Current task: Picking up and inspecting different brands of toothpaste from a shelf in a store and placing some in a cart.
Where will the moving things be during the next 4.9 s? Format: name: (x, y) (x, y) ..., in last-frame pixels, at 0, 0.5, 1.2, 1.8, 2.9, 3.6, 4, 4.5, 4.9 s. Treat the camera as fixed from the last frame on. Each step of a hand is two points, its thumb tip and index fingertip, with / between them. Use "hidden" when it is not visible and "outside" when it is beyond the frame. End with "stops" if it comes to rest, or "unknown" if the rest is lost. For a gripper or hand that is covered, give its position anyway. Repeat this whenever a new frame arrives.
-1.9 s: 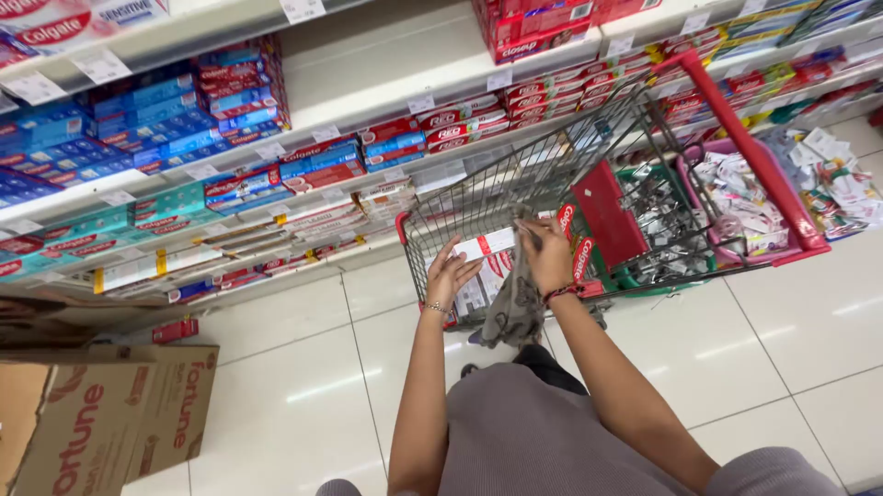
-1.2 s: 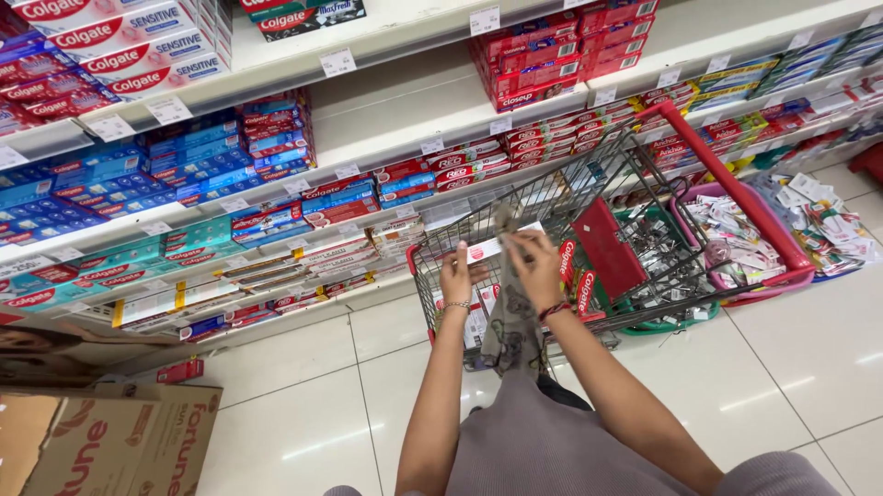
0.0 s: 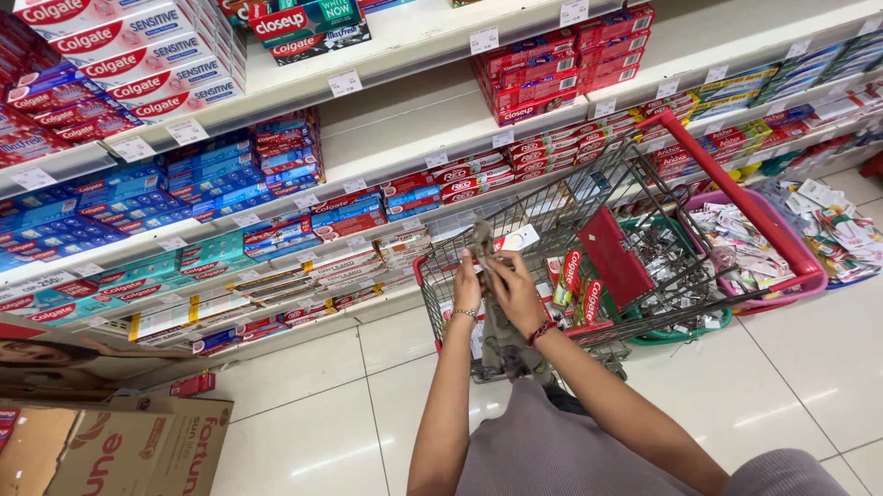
grey patterned cloth: (504, 331) (521, 324) (523, 350) (523, 350) (523, 350) (523, 350) (514, 359) (516, 351) (516, 339)
white Colgate Total toothpaste box: (505, 245) (524, 244) (487, 228) (512, 42) outside hidden hidden hidden hidden
left hand: (463, 251)/(483, 260) (475, 247)/(490, 271) (448, 239)/(463, 248) (474, 61)/(447, 38) (484, 39)/(473, 9) (468, 297)/(464, 280) (468, 329)/(447, 315) (453, 320)/(445, 314) (473, 316)/(469, 309)
right hand: (494, 271)/(491, 258) (544, 247)/(539, 238) (539, 266)/(530, 258) (551, 54)/(571, 12) (555, 12)/outside (511, 297)/(511, 279) (522, 356)/(528, 341) (527, 348)/(532, 340) (529, 324)/(524, 314)

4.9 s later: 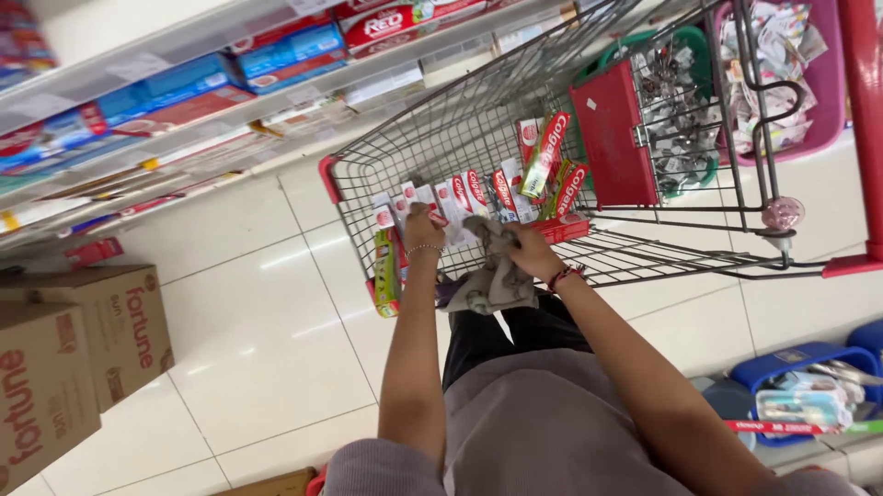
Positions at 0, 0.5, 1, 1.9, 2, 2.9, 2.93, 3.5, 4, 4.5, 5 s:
grey patterned cloth: (490, 276) (491, 299) (534, 348) (523, 395) (525, 385) (528, 373) (523, 373) (539, 332) (538, 297) (538, 311) (538, 311)
white Colgate Total toothpaste box: (428, 209) (491, 208) (499, 212) (497, 178) (494, 191) (491, 211) (493, 208) (493, 218) (498, 213) (579, 31) hidden
left hand: (435, 218)/(430, 208) (458, 231)/(449, 207) (461, 235)/(449, 202) (430, 207)/(446, 205) (430, 207)/(450, 212) (438, 211)/(463, 217) (439, 210)/(461, 219) (447, 218)/(459, 228) (471, 247)/(445, 199) (485, 94)/outside unknown
right hand: (509, 244)/(503, 227) (490, 244)/(485, 226) (534, 226)/(534, 202) (477, 285)/(460, 267) (498, 262)/(490, 239) (495, 253)/(493, 220) (487, 259)/(484, 226) (562, 213)/(567, 191) (566, 195)/(558, 191) (706, 36)/outside unknown

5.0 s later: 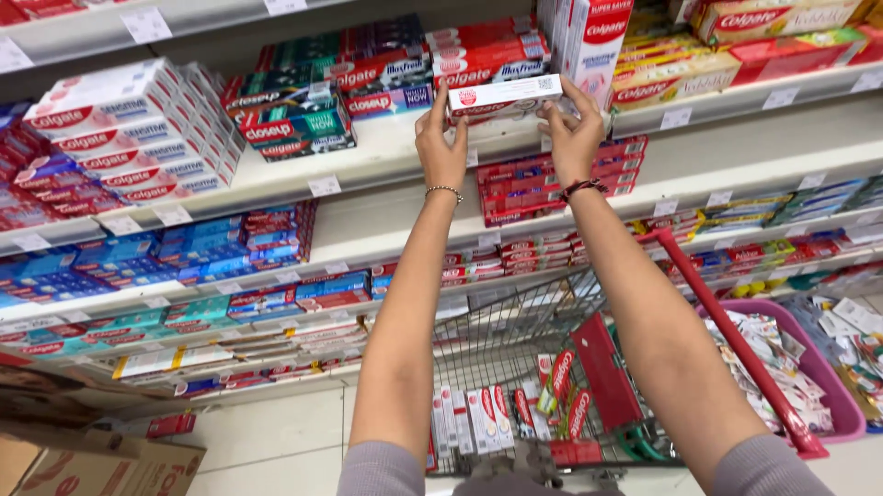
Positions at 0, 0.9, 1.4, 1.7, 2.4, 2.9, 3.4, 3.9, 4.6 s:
grey patterned cloth: (524, 471) (524, 471) (524, 471) (524, 471) (502, 472) (484, 439) (465, 446) (473, 463) (478, 457)
red and green Colgate Herbal toothpaste box: hidden hidden hidden hidden (401, 466) (435, 420) (469, 397) (464, 389) (467, 387)
left hand: (465, 119)/(442, 81) (466, 112)/(439, 112) (453, 260)/(449, 257) (432, 351)/(430, 345) (414, 440)/(403, 437) (440, 425)/(423, 421) (449, 397)/(472, 401) (452, 389)/(460, 374) (459, 380)/(465, 369)
right hand: (549, 104)/(560, 78) (539, 108)/(554, 96) (490, 260)/(493, 252) (473, 379)/(481, 363) (510, 443)/(520, 443) (487, 411)/(487, 413) (463, 428)/(453, 409) (465, 403)/(459, 385) (484, 363)/(483, 347)

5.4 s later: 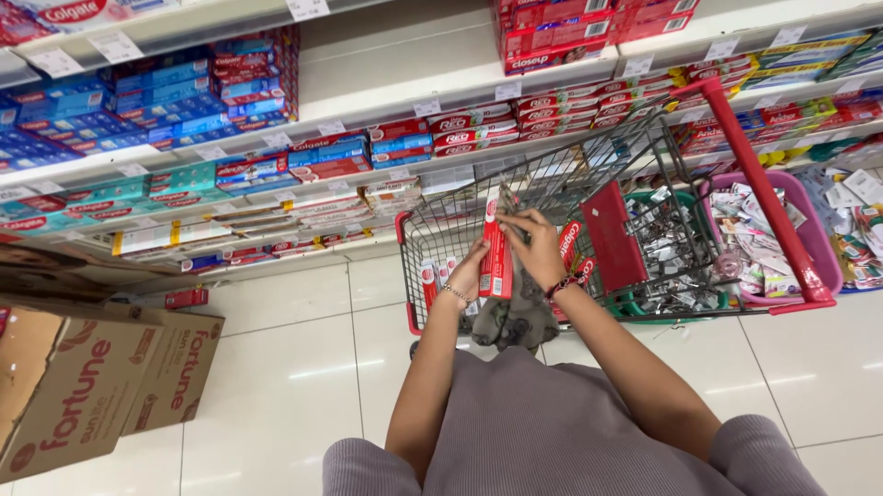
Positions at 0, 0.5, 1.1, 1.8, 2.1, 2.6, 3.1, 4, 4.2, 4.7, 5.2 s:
grey patterned cloth: (516, 303) (514, 302) (542, 300) (548, 317) stops
red and green Colgate Herbal toothpaste box: (497, 245) (472, 238) (459, 241) (452, 120) outside outside outside outside outside outside outside
left hand: (486, 243)/(494, 234) (473, 242)/(443, 228) (462, 244)/(405, 241) (442, 143)/(384, 136) (404, 27)/outside outside outside outside outside outside outside
right hand: (501, 230)/(497, 213) (520, 271)/(519, 259) (554, 236)/(555, 233) (498, 143)/(523, 100) (518, 5)/outside outside outside outside outside outside outside

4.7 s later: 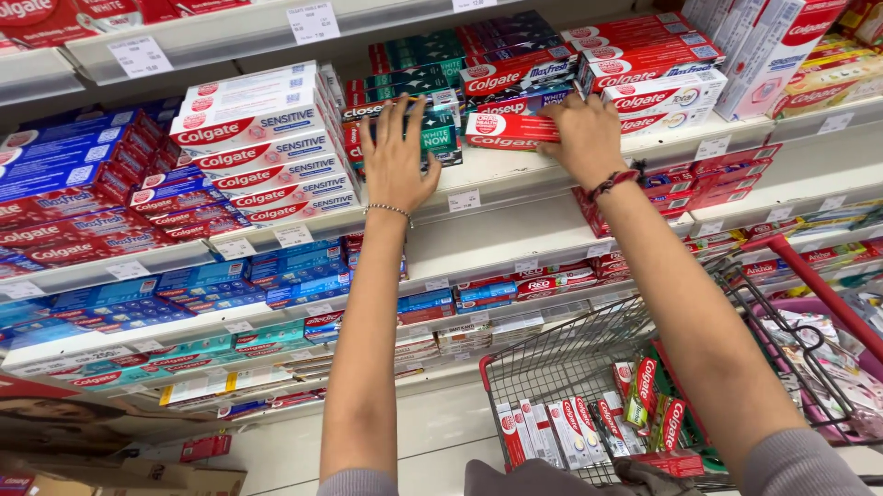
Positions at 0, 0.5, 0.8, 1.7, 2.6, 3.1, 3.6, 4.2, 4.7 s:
red and green Colgate Herbal toothpaste box: (528, 132) (550, 127) (557, 136) (557, 136) (557, 136) (557, 136) (551, 131) (577, 102) (627, 43)
stack of green Closeup toothpaste boxes: (403, 143) (406, 143) (406, 150) (433, 143) (419, 144) (419, 141) (418, 141) (413, 154) (413, 154)
left hand: (431, 156)/(419, 98) (453, 160)/(428, 101) (449, 161)/(391, 129) (404, 138)/(359, 137) (430, 151)/(392, 111) (433, 147)/(402, 122) (441, 149)/(391, 114) (538, 125)/(514, 75) (582, 73)/(563, 40)
right hand: (540, 151)/(545, 113) (559, 145)/(565, 112) (496, 134)/(509, 95) (463, 132)/(498, 95) (457, 140)/(472, 105) (461, 147)/(468, 111) (551, 142)/(562, 110) (594, 123)/(583, 77) (676, 42)/outside

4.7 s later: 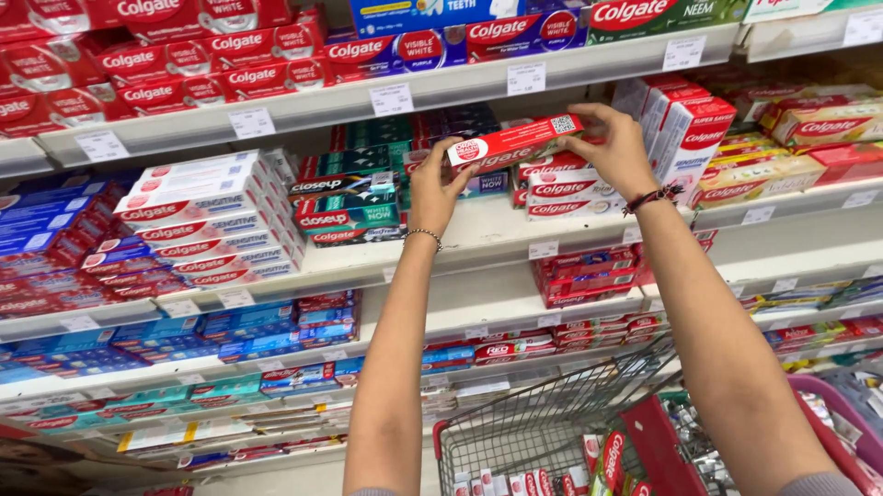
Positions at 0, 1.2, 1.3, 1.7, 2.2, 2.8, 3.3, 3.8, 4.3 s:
left hand: (477, 168)/(461, 139) (410, 115)/(395, 105) (413, 112)/(405, 102) (431, 125)/(412, 106) (515, 210)/(508, 179) (547, 392)/(542, 363) outside/(507, 479) outside/(565, 477) outside
right hand: (562, 143)/(571, 108) (503, 96)/(504, 85) (506, 95)/(504, 83) (502, 98)/(500, 90) (546, 197)/(552, 162) (584, 384)/(590, 354) outside outside outside

